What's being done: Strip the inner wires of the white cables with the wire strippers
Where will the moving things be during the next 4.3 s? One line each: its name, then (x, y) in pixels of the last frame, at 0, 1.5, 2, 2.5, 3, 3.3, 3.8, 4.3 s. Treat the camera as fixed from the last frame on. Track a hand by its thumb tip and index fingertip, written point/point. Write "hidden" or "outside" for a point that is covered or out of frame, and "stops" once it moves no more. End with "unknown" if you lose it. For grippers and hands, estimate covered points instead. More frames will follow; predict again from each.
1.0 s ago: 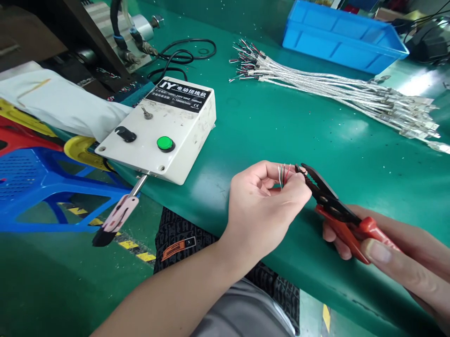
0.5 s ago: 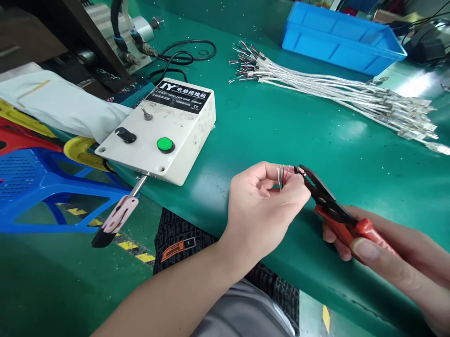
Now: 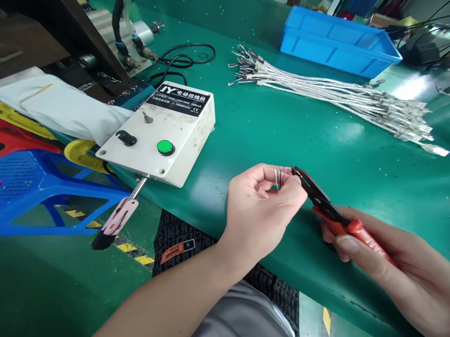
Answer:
red-handled wire strippers: (332, 215) (333, 211) (333, 211) (324, 215) (342, 222) (347, 216) (345, 188) (366, 182)
white cable with exposed inner wires: (279, 182) (285, 217) (278, 227) (281, 233) (277, 237) (274, 237) (278, 228) (338, 212)
left hand: (300, 177)/(295, 188) (307, 168)/(299, 183) (310, 172)/(276, 191) (322, 180)/(282, 194) (312, 178)/(286, 191) (307, 176)/(287, 189) (293, 183)/(304, 192) (335, 200)/(328, 233)
right hand: (335, 245)/(318, 216) (328, 224)/(322, 207) (326, 231)/(326, 200) (335, 228)/(324, 218) (332, 240)/(323, 242) (340, 228)/(325, 226) (333, 204)/(347, 169) (366, 213)/(341, 212)

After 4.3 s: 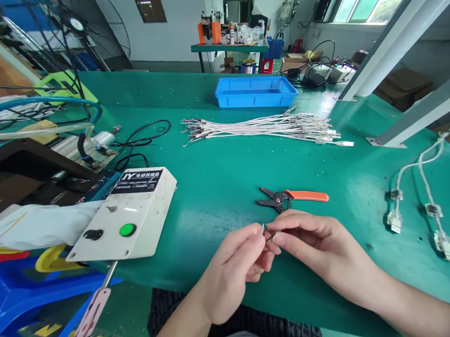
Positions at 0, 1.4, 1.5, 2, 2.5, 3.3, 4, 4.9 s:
white cable with exposed inner wires: (264, 238) (275, 235) (274, 234) (273, 230) (274, 234) (272, 271) (271, 271) (268, 271)
left hand: (263, 228)/(268, 257) (271, 233)/(274, 255) (271, 232)/(276, 253) (267, 223)/(268, 245) (273, 230)/(276, 253) (287, 254)/(274, 255) (285, 240)/(280, 263) (282, 244)/(276, 270)
right hand: (274, 235)/(264, 238) (281, 224)/(285, 237) (280, 222)/(282, 236) (276, 227)/(276, 245) (279, 219)/(278, 237) (280, 243)/(281, 252) (281, 233)/(285, 254) (278, 230)/(289, 265)

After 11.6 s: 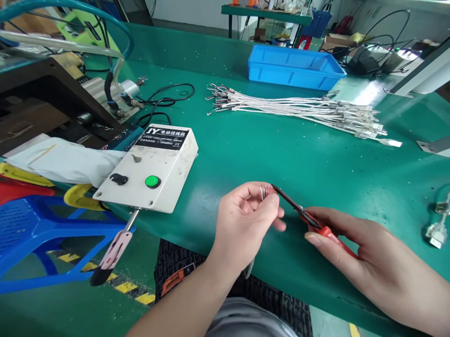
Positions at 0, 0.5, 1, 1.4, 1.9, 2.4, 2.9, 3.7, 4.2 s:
red-handled wire strippers: (312, 223) (311, 218) (312, 204) (314, 193) (317, 189) stops
white cable with exposed inner wires: (251, 264) (252, 261) (252, 258) (266, 235) (297, 219) (302, 213) (308, 214) (298, 252) (300, 253)
left hand: (279, 193)/(274, 205) (277, 190)/(269, 207) (279, 191)/(268, 210) (279, 196)/(294, 200) (311, 218)/(298, 200) (306, 209)/(304, 229) (310, 210)/(303, 232) (322, 233)/(308, 237) (324, 234)/(300, 238)

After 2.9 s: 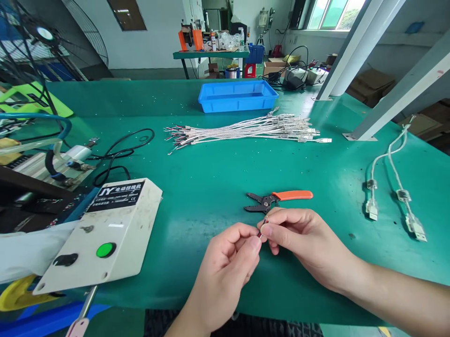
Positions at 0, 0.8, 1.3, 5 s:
white cable with exposed inner wires: (259, 237) (253, 280) (255, 280) hidden
left hand: (259, 233)/(262, 254) (274, 251)/(265, 258) (276, 250)/(263, 259) unknown
right hand: (262, 231)/(263, 240) (263, 238)/(267, 261) (269, 228)/(276, 255) unknown

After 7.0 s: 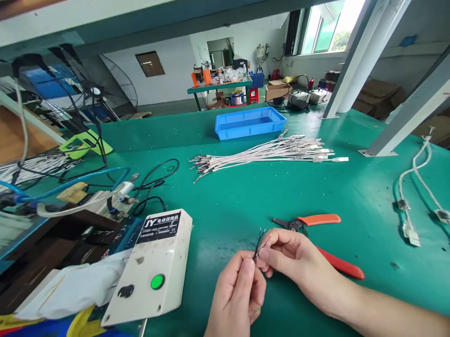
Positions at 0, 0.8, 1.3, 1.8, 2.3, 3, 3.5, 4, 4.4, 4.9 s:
white cable with exposed inner wires: (255, 256) (265, 255) (260, 259) (263, 261) (259, 265) (262, 256) (263, 258) (265, 255) (264, 257) (267, 268)
left hand: (252, 253)/(260, 278) (281, 271)/(275, 297) (255, 255)/(267, 273) (263, 255)/(271, 279) (258, 254)/(267, 279) (263, 250)/(268, 276) (264, 252)/(267, 276) (268, 253)/(269, 279) (269, 255)/(271, 271) (278, 266)/(269, 277)
right hand: (258, 253)/(265, 260) (262, 256)/(270, 264) (268, 237)/(269, 254) (262, 256)/(268, 267) (261, 245)/(265, 266) (262, 249)/(270, 259) (269, 234)/(271, 251) (261, 249)/(269, 265) (269, 234)/(273, 256) (269, 234)/(277, 255)

